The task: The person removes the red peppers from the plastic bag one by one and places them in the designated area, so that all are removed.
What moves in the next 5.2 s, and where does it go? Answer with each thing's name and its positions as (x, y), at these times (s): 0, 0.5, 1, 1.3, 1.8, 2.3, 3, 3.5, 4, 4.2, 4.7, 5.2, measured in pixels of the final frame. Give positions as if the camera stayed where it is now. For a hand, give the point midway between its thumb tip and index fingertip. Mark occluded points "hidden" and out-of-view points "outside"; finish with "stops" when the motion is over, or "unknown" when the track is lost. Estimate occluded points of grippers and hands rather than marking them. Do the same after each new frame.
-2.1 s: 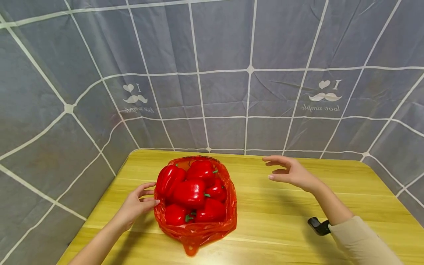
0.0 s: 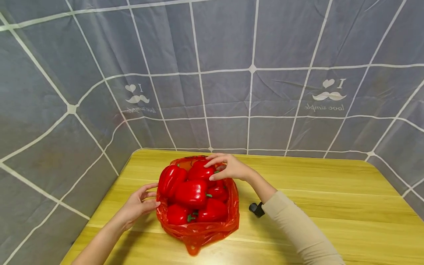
red bell pepper: (201, 171) (203, 170) (208, 168) (214, 166) (224, 165) (233, 164) (244, 167) (252, 171) (256, 170) (258, 168) (259, 165) (257, 163)
right hand: (205, 173) (208, 172) (214, 168) (220, 165) (231, 163) (239, 163) (249, 166) (257, 171) (261, 168) (261, 167) (261, 163) (260, 162)

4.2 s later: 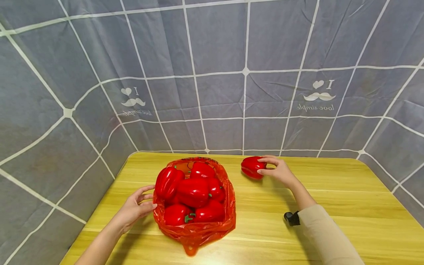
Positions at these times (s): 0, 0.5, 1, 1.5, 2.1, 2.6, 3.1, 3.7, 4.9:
right hand: (257, 166) (256, 163) (255, 162) (256, 160) (255, 158) (258, 157) (254, 162) (235, 177) (201, 192)

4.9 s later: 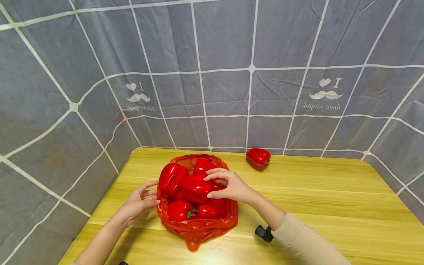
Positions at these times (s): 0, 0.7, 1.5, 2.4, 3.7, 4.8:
red bell pepper: (196, 189) (196, 189) (197, 189) (206, 184) (231, 170) (255, 165)
right hand: (204, 189) (202, 189) (203, 190) (211, 184) (238, 172) (261, 167)

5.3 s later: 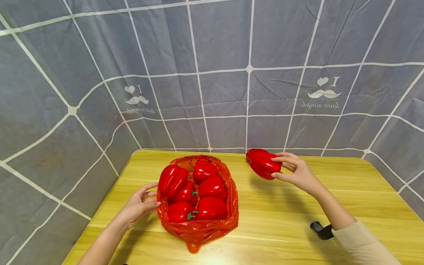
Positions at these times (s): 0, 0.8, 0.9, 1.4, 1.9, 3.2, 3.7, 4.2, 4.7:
red bell pepper: (266, 166) (283, 170) (285, 170) (286, 171) (287, 172) (284, 166) (283, 163) (282, 160) (282, 159)
right hand: (271, 168) (288, 172) (288, 173) (290, 173) (290, 173) (286, 167) (284, 164) (283, 162) (283, 161)

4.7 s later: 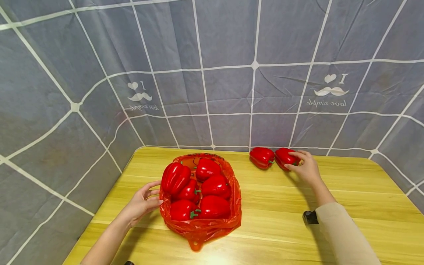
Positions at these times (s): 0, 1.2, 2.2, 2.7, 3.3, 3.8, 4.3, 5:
right hand: (287, 160) (268, 155) (216, 158) (198, 161) (183, 165) (175, 168) (172, 172) (176, 171)

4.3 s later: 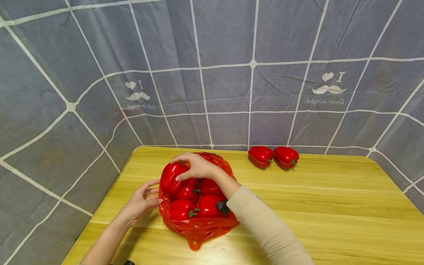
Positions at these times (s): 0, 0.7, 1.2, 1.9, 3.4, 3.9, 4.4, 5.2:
red bell pepper: (174, 177) (175, 176) (175, 175) (179, 170) (212, 152) (227, 149) (239, 147) (269, 148)
right hand: (170, 171) (174, 171) (175, 171) (179, 167) (217, 150) (231, 147) (245, 146) (276, 147)

